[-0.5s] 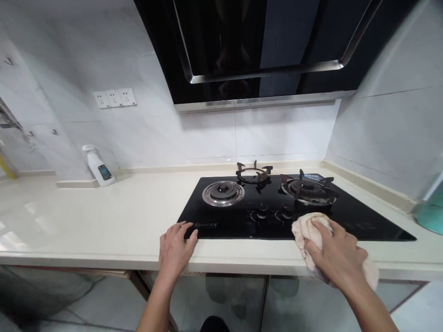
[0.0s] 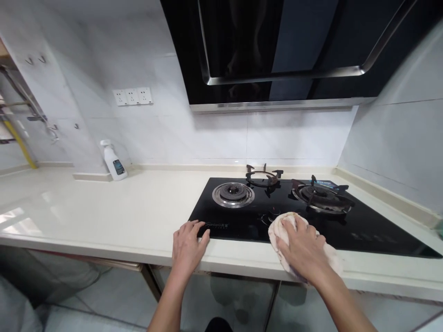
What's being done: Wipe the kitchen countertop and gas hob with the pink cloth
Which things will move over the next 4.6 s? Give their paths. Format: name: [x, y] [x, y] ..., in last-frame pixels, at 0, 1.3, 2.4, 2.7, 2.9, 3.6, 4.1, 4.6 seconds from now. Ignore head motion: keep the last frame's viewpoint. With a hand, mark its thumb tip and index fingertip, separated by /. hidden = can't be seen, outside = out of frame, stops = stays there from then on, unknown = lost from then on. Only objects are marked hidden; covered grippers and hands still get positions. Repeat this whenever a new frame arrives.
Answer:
pink cloth: [294, 241] [231, 234] [243, 253] [243, 252] [240, 240] [243, 238] [247, 231] [254, 219]
left hand: [205, 230]/[204, 223] [202, 230]/[205, 226] [204, 232]/[205, 226] [205, 232]/[207, 227] [211, 236]/[215, 230] [213, 236]/[213, 225] [258, 239]/[252, 220] [271, 226]/[263, 211]
right hand: [281, 236]/[283, 224] [217, 242]/[216, 224] [240, 265]/[230, 244] [238, 260]/[230, 241] [238, 238]/[233, 224] [266, 235]/[262, 226] [276, 243]/[274, 228] [284, 236]/[282, 224]

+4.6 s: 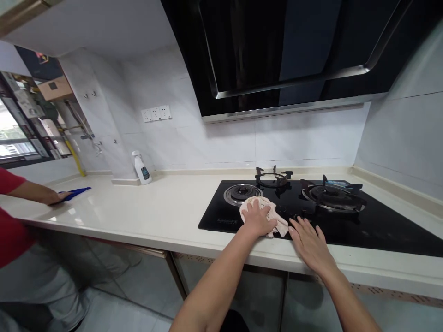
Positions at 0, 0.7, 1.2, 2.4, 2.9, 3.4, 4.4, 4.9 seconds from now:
pink cloth: [262, 216] [193, 214] [200, 228] [225, 241] [178, 235] [215, 240] [280, 254] [279, 254]
left hand: [278, 223]/[271, 209] [195, 215]/[194, 213] [199, 234]/[197, 229] [217, 258]/[215, 244] [171, 246]/[171, 235] [218, 252]/[217, 241] [258, 239]/[257, 228] [252, 229]/[252, 222]
right hand: [291, 232]/[290, 221] [286, 238]/[288, 226] [285, 238]/[287, 227] [289, 238]/[287, 230] [286, 238]/[284, 229] [286, 236]/[284, 228] [294, 232]/[287, 227] [294, 233]/[288, 227]

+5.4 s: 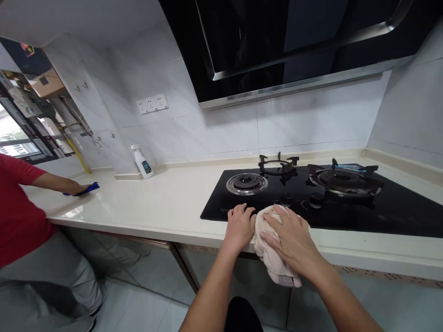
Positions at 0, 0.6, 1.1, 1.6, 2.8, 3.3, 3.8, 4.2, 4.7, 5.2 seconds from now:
pink cloth: [277, 243] [271, 240] [393, 250] [350, 247] [331, 245] [433, 259] [389, 236] [324, 230] [295, 230] [282, 224]
right hand: [263, 232]/[262, 217] [274, 239]/[270, 227] [398, 232]/[391, 230] [335, 253]/[332, 238] [334, 259]/[323, 239] [428, 263]/[420, 242] [363, 219]/[368, 209] [300, 220]/[303, 213] [279, 223]/[276, 213] [267, 218]/[262, 210]

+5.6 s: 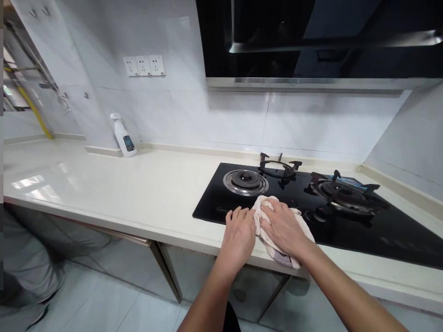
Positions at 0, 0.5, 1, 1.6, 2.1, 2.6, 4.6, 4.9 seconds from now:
pink cloth: [278, 229] [259, 203] [261, 228] [364, 258] [274, 241] [246, 201] hidden [378, 276]
left hand: [252, 221]/[257, 212] [256, 218]/[248, 199] [244, 208]/[244, 202] [224, 213]/[222, 205] [210, 213]/[212, 205] [208, 208]/[207, 199] [207, 208]/[204, 201] [208, 209]/[206, 202]
right hand: [266, 218]/[261, 211] [243, 201]/[243, 194] [245, 223]/[241, 208] [350, 245]/[340, 230] [267, 241]/[255, 227] [229, 196]/[233, 189] unknown

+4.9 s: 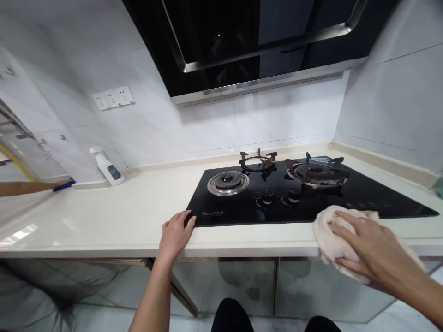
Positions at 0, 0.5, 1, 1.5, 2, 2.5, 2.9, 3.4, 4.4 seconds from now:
pink cloth: [347, 240] [234, 241] [205, 249] [211, 246] [242, 247] [202, 246] [155, 249] [164, 249] [166, 235]
left hand: [193, 218]/[192, 212] [192, 217]/[193, 213] [187, 217]/[191, 215] [228, 258]/[219, 226] [265, 262]/[253, 228] [206, 261]/[197, 229] [156, 258]/[143, 232] [170, 248]/[166, 230] [172, 225]/[170, 214]
right hand: [333, 253]/[326, 230] [222, 264]/[212, 235] [191, 271]/[186, 237] [253, 224]/[251, 216] [257, 225]/[253, 218] [254, 229]/[252, 218] stops

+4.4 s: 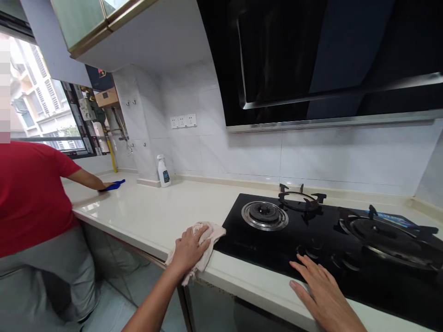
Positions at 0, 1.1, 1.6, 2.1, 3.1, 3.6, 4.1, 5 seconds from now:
pink cloth: [199, 247] [235, 225] [255, 236] [280, 265] [195, 243] [253, 277] [285, 297] [184, 249]
left hand: [206, 240]/[207, 227] [242, 225]/[245, 213] [272, 244]/[263, 226] [314, 289]/[305, 254] [204, 238]/[197, 231] [266, 289]/[255, 267] [309, 325]/[290, 287] [184, 248]/[175, 239]
right hand: [291, 284]/[289, 265] [289, 279]/[288, 262] [295, 271]/[292, 255] [309, 264]/[307, 248] [303, 271]/[300, 261] [302, 273]/[298, 263] [314, 272]/[303, 263] [303, 273]/[296, 264]

